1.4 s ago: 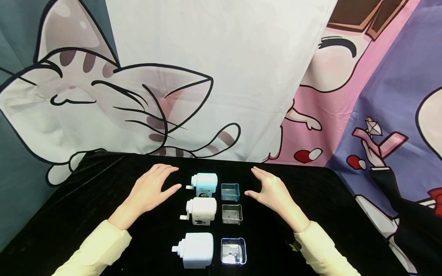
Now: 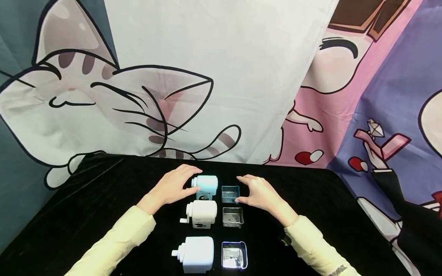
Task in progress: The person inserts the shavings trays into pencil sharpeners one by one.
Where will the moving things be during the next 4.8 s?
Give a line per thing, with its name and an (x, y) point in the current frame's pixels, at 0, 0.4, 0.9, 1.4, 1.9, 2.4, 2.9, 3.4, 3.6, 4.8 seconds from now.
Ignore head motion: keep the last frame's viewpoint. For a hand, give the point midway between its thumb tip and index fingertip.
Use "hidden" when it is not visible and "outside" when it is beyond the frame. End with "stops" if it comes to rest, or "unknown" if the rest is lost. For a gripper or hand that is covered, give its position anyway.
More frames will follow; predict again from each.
left hand: (200, 181) (204, 182) (207, 185) (211, 185) stops

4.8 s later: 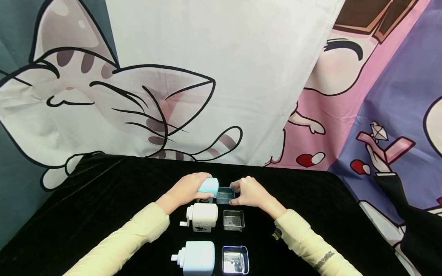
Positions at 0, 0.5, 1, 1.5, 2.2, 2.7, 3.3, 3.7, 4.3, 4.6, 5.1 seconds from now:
translucent blue shavings tray: (226, 195) (223, 195) (222, 195) (220, 194) (218, 195) stops
right hand: (229, 197) (227, 198) (225, 198) (223, 198) (221, 198) (218, 197) stops

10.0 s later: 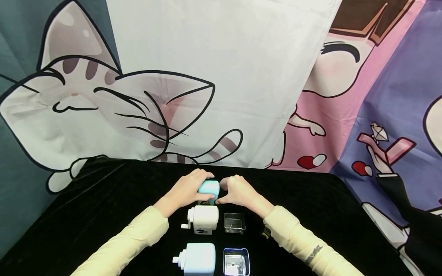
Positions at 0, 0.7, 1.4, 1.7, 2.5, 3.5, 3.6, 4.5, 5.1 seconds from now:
left hand: (212, 188) (212, 187) (215, 194) (218, 198) (213, 208) (213, 219) stops
right hand: (217, 197) (223, 191) (227, 194) (227, 195) (230, 206) (234, 219) (235, 220) (238, 225) (237, 226)

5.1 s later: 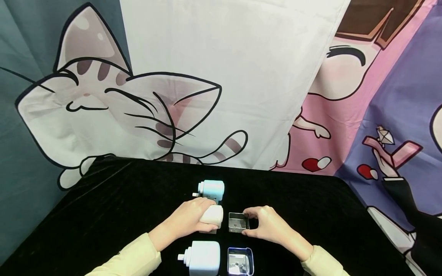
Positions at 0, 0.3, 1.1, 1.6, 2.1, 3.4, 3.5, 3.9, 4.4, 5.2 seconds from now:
clear gray shavings tray: (239, 222) (239, 222) (238, 223) (233, 221) (232, 221) (228, 222) (228, 222) (226, 223) (224, 223) (222, 223)
right hand: (242, 226) (242, 226) (241, 227) (236, 224) (235, 224) (230, 225) (230, 225) (228, 226) (226, 225) (222, 225)

